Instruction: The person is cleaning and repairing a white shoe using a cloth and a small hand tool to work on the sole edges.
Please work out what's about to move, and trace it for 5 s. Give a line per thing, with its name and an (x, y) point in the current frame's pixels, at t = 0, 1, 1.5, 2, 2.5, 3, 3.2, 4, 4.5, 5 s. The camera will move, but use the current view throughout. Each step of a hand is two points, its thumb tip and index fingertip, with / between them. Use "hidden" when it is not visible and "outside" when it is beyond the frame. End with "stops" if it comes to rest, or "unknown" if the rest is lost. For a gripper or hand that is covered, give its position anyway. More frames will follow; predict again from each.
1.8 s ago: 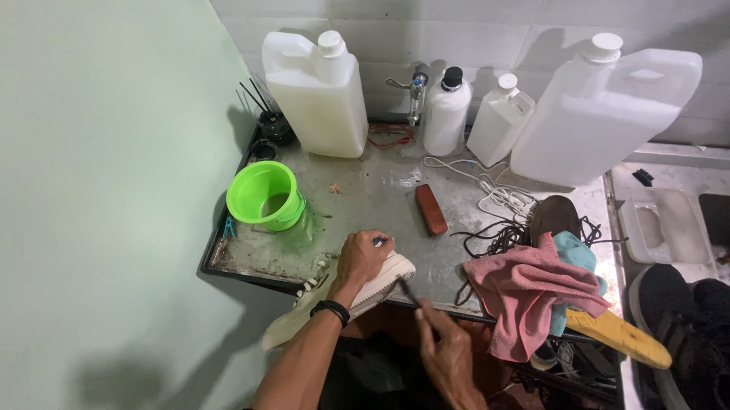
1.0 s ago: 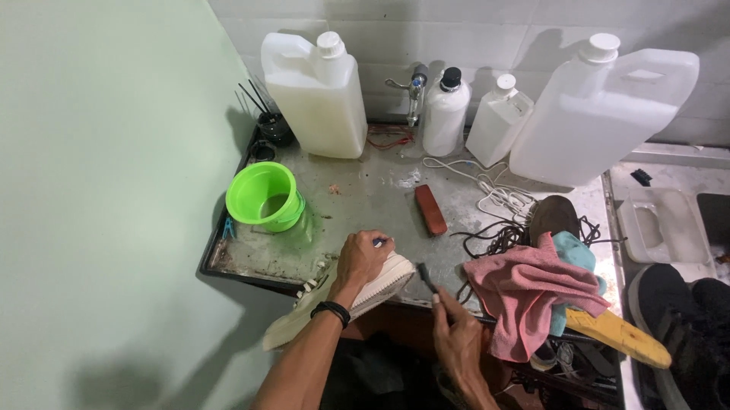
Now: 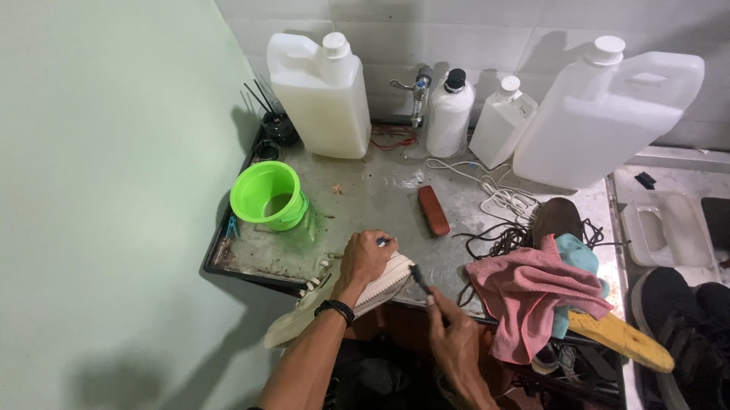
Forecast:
small black brush: (421, 281) (423, 281) (420, 282) (417, 282) (421, 281) (426, 274) (421, 280) (424, 279) (425, 281) (446, 272)
right hand: (431, 305)/(431, 287) (435, 301)/(433, 285) (430, 301)/(430, 286) (428, 303)/(426, 285) (432, 298)/(432, 285) (439, 286)/(434, 292) (437, 299)/(432, 287) (431, 301)/(431, 287) (438, 295)/(433, 292) (460, 290)/(453, 293)

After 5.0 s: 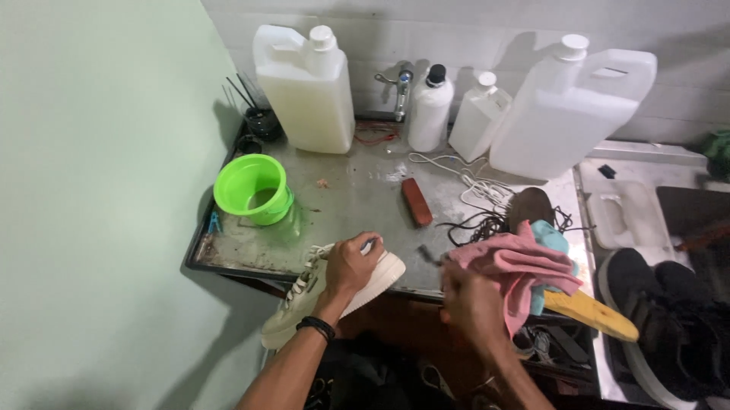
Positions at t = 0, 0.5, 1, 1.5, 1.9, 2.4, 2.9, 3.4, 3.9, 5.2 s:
white sneaker: (325, 292) (326, 293) (314, 299) (307, 296) (316, 287) (318, 294) (358, 297) (392, 276) (393, 279) (274, 289)
small black brush: (431, 257) (526, 249) (383, 250) (381, 251) (397, 243) (417, 233) (547, 252) (486, 267) (431, 301) hidden
pink cloth: (513, 268) (494, 276) (395, 282) (391, 273) (391, 277) (394, 277) (481, 276) (569, 270) stops
left hand: (378, 243)/(379, 242) (378, 244)/(378, 241) (373, 247)/(379, 245) (371, 238)/(374, 241) (375, 234)/(374, 232) (373, 243)/(373, 240) (364, 254)/(367, 247) (376, 242)/(369, 221) (401, 263)/(372, 216) (251, 308)/(257, 276)
right hand: (445, 274)/(439, 277) (513, 273)/(520, 277) (386, 268)/(390, 258) (383, 268)/(392, 267) (342, 315)/(352, 308) (398, 245)/(403, 250) (519, 250)/(521, 267) (459, 292)/(461, 256) (395, 338)/(429, 269) (268, 190)/(265, 190)

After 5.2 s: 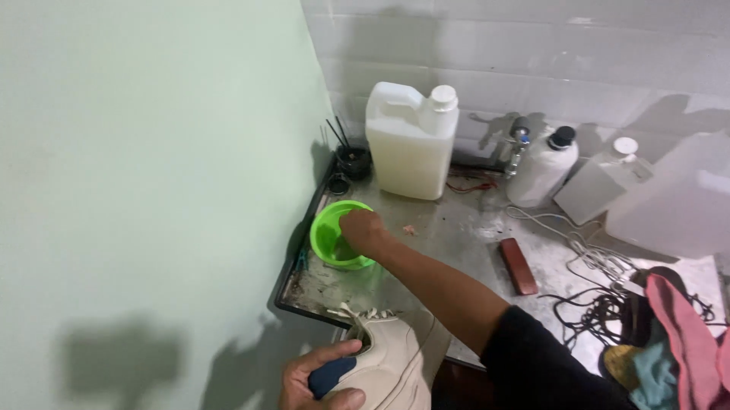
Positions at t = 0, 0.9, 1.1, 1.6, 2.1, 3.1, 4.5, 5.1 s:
white sneaker: (382, 367) (391, 366) (413, 359) (511, 328) (537, 320) (510, 343) (457, 328) (451, 327)
small black brush: hidden (349, 229) (407, 201) (594, 379) (590, 375) outside (490, 387) (479, 383)
left hand: (362, 389)/(361, 345) (372, 360)/(383, 316) (415, 345)/(416, 298) (524, 310)/(520, 273) (550, 325)/(552, 295) (530, 359)/(523, 314) (460, 309)/(469, 302) (451, 310)/(460, 302)
right hand: (355, 232)/(351, 230) (361, 236)/(363, 233) (431, 231)/(417, 212) outside/(610, 392) outside/(597, 390) outside outside/(504, 396) outside/(494, 392)

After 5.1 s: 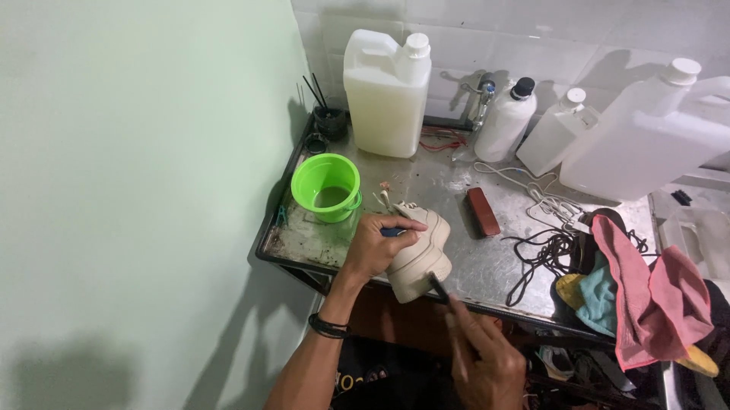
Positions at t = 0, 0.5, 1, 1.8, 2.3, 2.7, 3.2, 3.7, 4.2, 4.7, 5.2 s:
small black brush: (440, 290) (434, 294) (423, 294) (407, 296) (409, 293) (403, 302) (407, 301) (408, 300) (417, 306) (419, 318) (421, 316)
left hand: (417, 235)/(425, 228) (412, 235)/(418, 227) (407, 231)/(412, 224) (398, 229)/(402, 222) (397, 227)/(403, 220) (401, 229)/(405, 222) (402, 229)/(406, 223) (401, 230)/(405, 223) (416, 238)/(422, 232) (424, 247)/(435, 241) (416, 246)/(423, 240)
right hand: (449, 320)/(453, 295) (443, 326)/(446, 297) (433, 329)/(437, 301) (419, 329)/(418, 302) (423, 327)/(422, 300) (415, 331)/(413, 307) (420, 330)/(417, 306) (420, 330)/(421, 305) (427, 341)/(427, 316) (426, 354)/(427, 326) (428, 350)/(429, 324)

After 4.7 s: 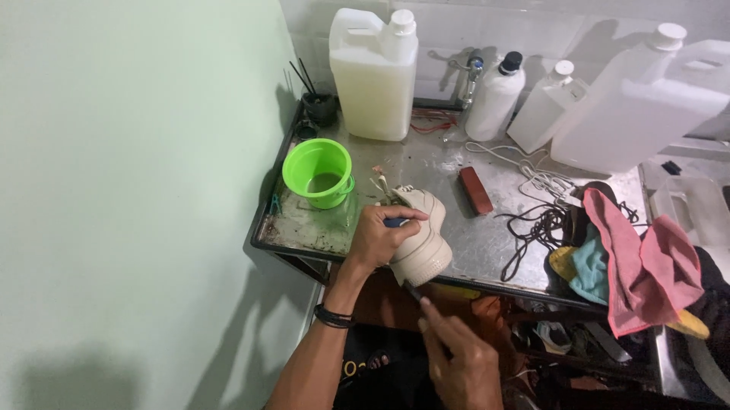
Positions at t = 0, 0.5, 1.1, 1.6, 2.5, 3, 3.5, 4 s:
white sneaker: (416, 235) (411, 235) (409, 234) (407, 233) (398, 228) stops
small black brush: (414, 293) (415, 290) (418, 280) (421, 277) (396, 284) (391, 285) (393, 284) (402, 280)
left hand: (417, 223)/(427, 217) (409, 223)/(416, 217) (407, 220)/(413, 213) (404, 221)/(410, 213) (389, 215)/(396, 209) stops
right hand: (422, 327)/(422, 299) (424, 323)/(424, 297) (427, 312)/(428, 286) (426, 314)/(432, 284) (408, 312)/(407, 288) (404, 315)/(402, 290) (404, 314)/(404, 289) (412, 316)/(417, 285)

